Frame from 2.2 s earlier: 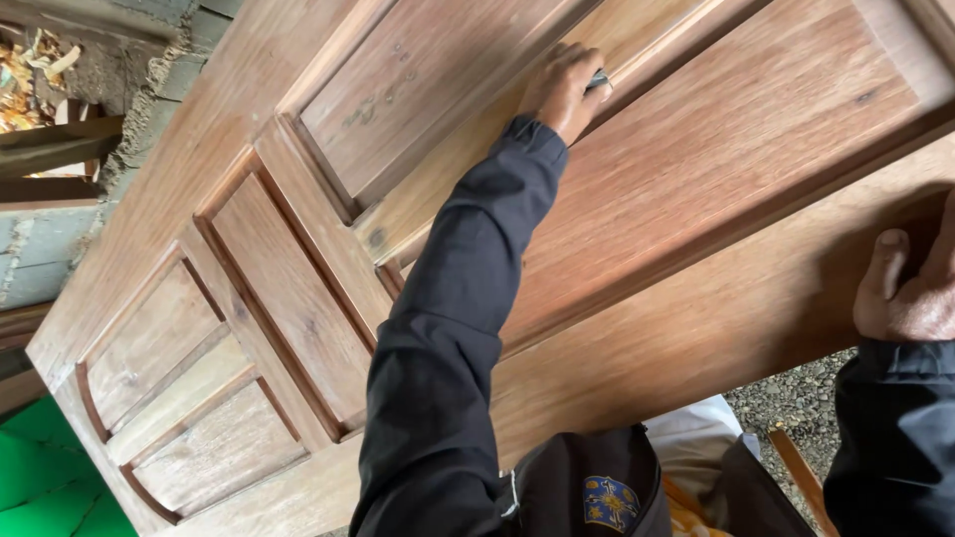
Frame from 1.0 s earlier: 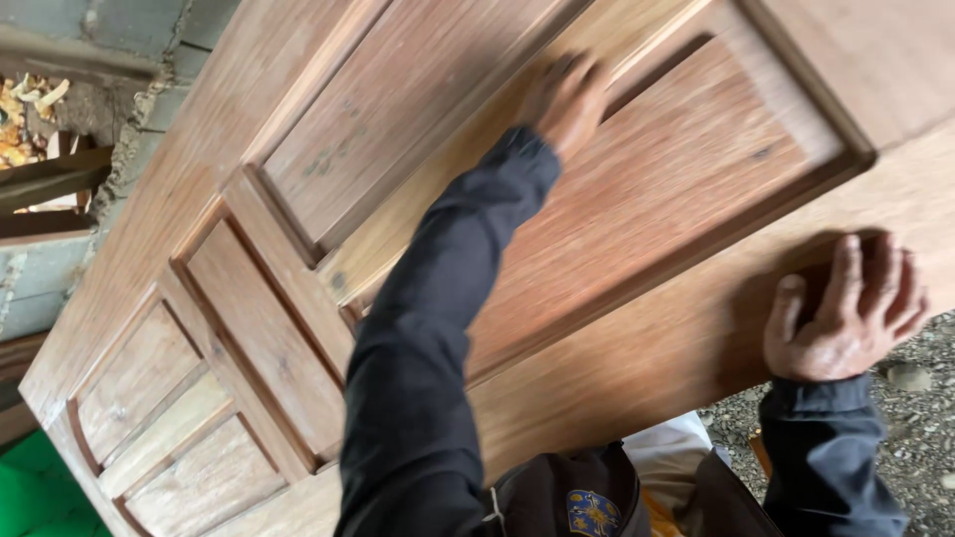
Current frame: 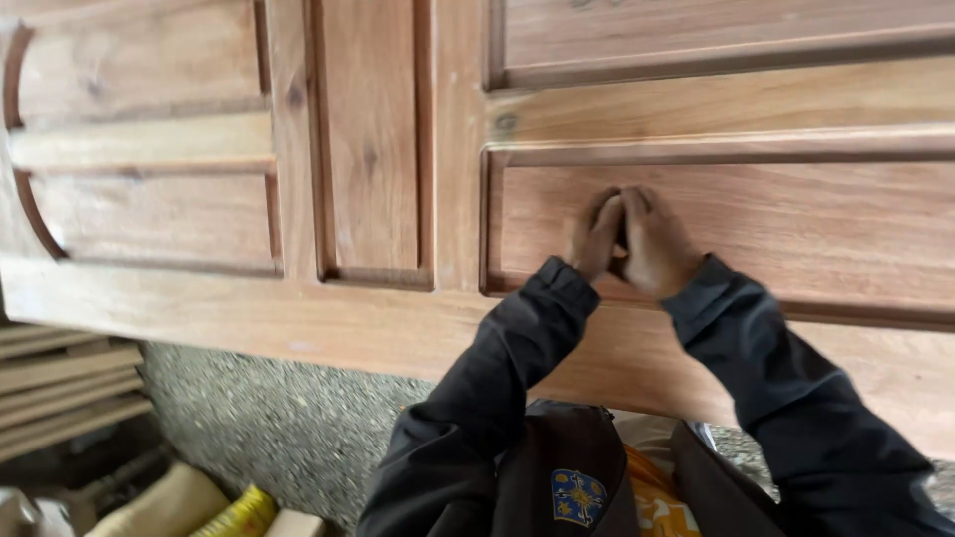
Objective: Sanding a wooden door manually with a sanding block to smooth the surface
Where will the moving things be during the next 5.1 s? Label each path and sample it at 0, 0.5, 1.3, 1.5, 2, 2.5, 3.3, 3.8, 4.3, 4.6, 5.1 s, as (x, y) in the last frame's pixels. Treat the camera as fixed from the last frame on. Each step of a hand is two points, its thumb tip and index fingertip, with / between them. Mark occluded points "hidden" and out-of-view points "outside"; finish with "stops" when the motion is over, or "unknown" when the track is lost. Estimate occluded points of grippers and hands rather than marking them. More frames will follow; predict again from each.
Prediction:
dark gray folded sandpaper block: (619, 243) (670, 153) (510, 148) (556, 153) (549, 152) (605, 139) (537, 129) (546, 144) (584, 159) (575, 170) (540, 168)
left hand: (618, 193)/(617, 184) (444, 284)/(436, 272) (433, 291)/(410, 280) stops
right hand: (608, 242)/(617, 190) (671, 152)/(683, 149) (513, 149)/(524, 146) (551, 150)/(567, 152) (537, 149)/(559, 151) (586, 146)/(603, 135) (526, 149)/(539, 131) (539, 147)/(546, 144) (594, 140)/(591, 155) (571, 150)/(581, 161) (546, 154)/(557, 168)

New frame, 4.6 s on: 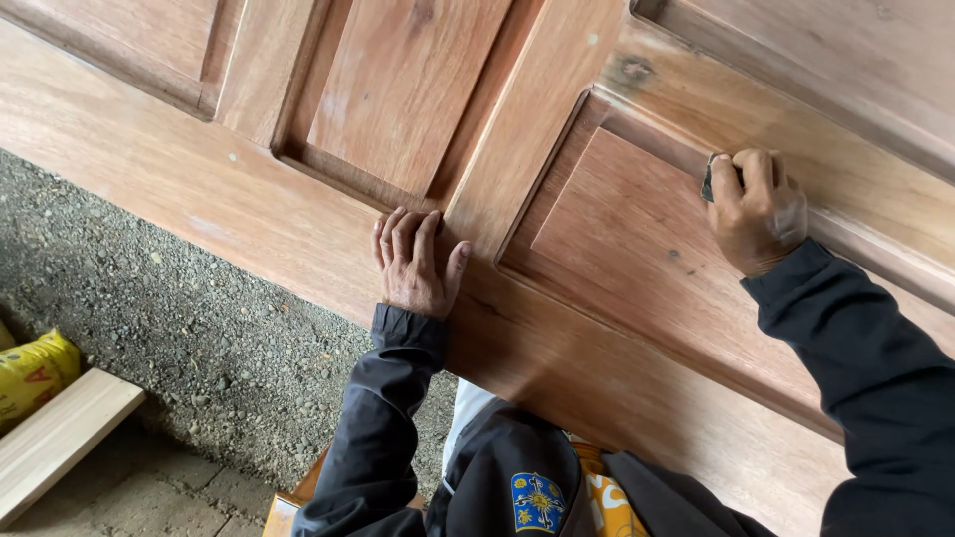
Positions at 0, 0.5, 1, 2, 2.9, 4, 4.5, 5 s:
dark gray folded sandpaper block: (712, 180) (669, 154) (598, 132) (639, 137) (669, 156) hidden outside outside
left hand: (467, 243)/(436, 214) (466, 243)/(437, 215) (460, 242)/(431, 213) (461, 244)/(433, 214) (462, 245)/(441, 216) (485, 245)/(463, 220) stops
right hand: (724, 154)/(725, 174) (690, 142)/(691, 166) (626, 115)/(632, 131) (656, 127)/(653, 138) (687, 145)/(691, 153) outside outside outside

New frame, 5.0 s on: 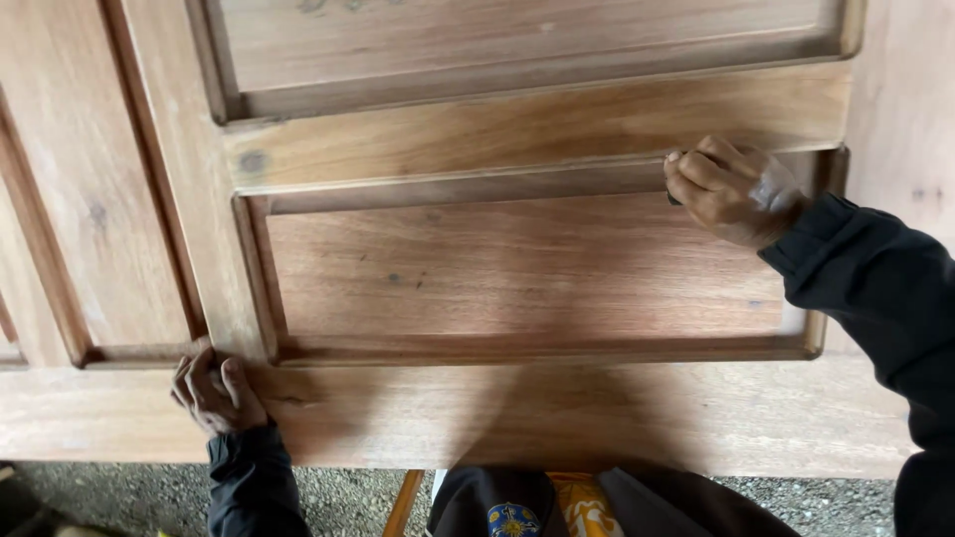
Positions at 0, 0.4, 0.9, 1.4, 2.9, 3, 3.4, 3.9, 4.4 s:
dark gray folded sandpaper block: (673, 194) hidden hidden hidden (833, 270) (841, 313) (825, 315) (887, 203) (673, 215)
left hand: (228, 365)/(209, 352) (231, 367)/(190, 353) (222, 370)/(179, 355) (217, 373)/(185, 358) (562, 187)/(546, 128) (615, 160)/(613, 105) (748, 147)/(753, 73) (732, 151)/(735, 69) (355, 184)/(318, 122)
right hand: (672, 163)/(665, 163) (441, 196)/(450, 201) (285, 194)/(280, 200) (777, 163)/(755, 171) (856, 246)/(865, 237) (853, 284)/(870, 282) (823, 295)/(833, 286) (891, 190)/(894, 176) (678, 196)/(682, 179)

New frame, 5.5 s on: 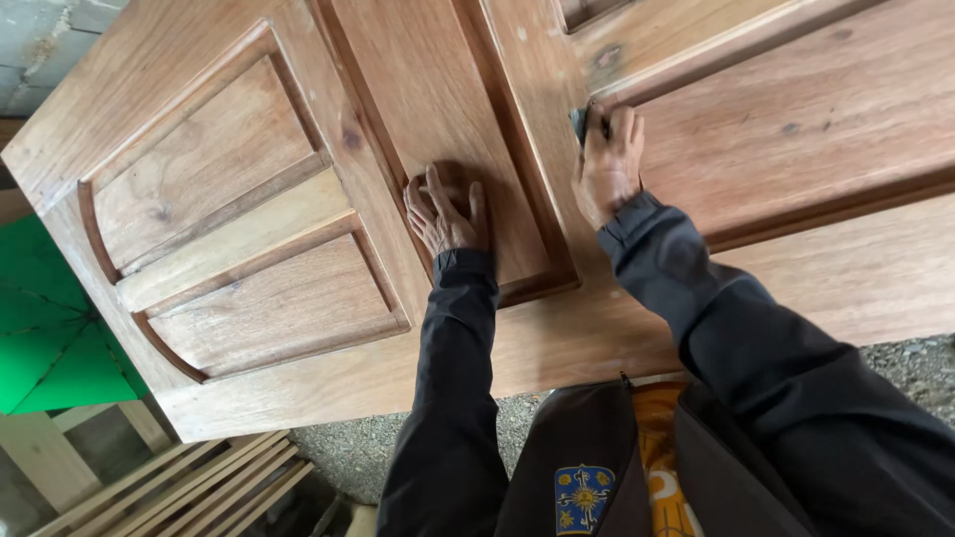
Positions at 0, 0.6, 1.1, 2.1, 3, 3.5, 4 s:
dark gray folded sandpaper block: (579, 124) (609, 167) (615, 166) (634, 210) (653, 232) (622, 145) (621, 152)
right hand: (581, 151)/(596, 107) (605, 172)/(605, 148) (617, 185)/(617, 153) (622, 208)/(642, 212) (641, 225)/(671, 217) (611, 147)/(622, 145) (613, 150)/(622, 148)

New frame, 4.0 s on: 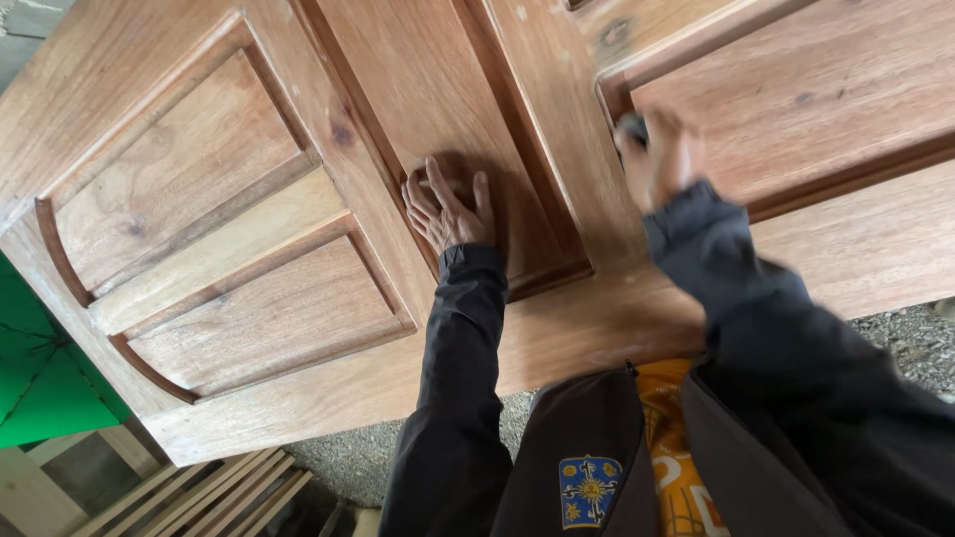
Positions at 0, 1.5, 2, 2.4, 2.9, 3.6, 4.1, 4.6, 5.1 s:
dark gray folded sandpaper block: (631, 130) (663, 233) (652, 231) (665, 229) (665, 226) (621, 72) (626, 76) (637, 125) (663, 221)
right hand: (622, 129)/(633, 126) (660, 239)/(664, 233) (666, 238)/(665, 233) (658, 239)/(672, 233) (657, 237)/(676, 230) (610, 76)/(644, 84) (622, 62)/(626, 71) (622, 136)/(652, 125) (664, 237)/(681, 219)

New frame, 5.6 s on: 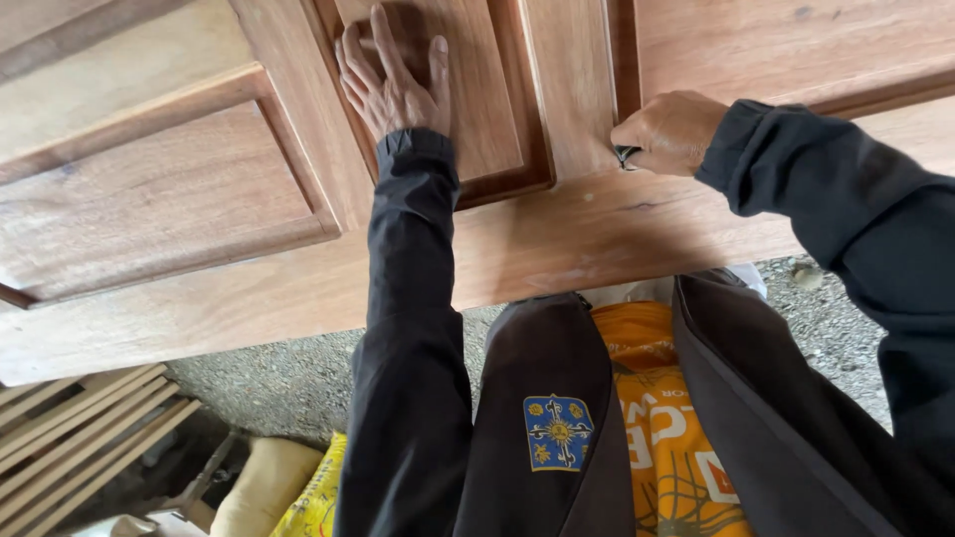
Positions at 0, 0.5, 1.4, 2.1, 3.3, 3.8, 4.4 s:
dark gray folded sandpaper block: (625, 155) (632, 156) (624, 125) outside (608, 52) (605, 98) (609, 102)
right hand: (633, 155)/(649, 156) (639, 159)/(656, 152) (619, 134)/(626, 109) outside (603, 53)/(607, 45) (600, 133)/(622, 77) (583, 125)/(638, 63)

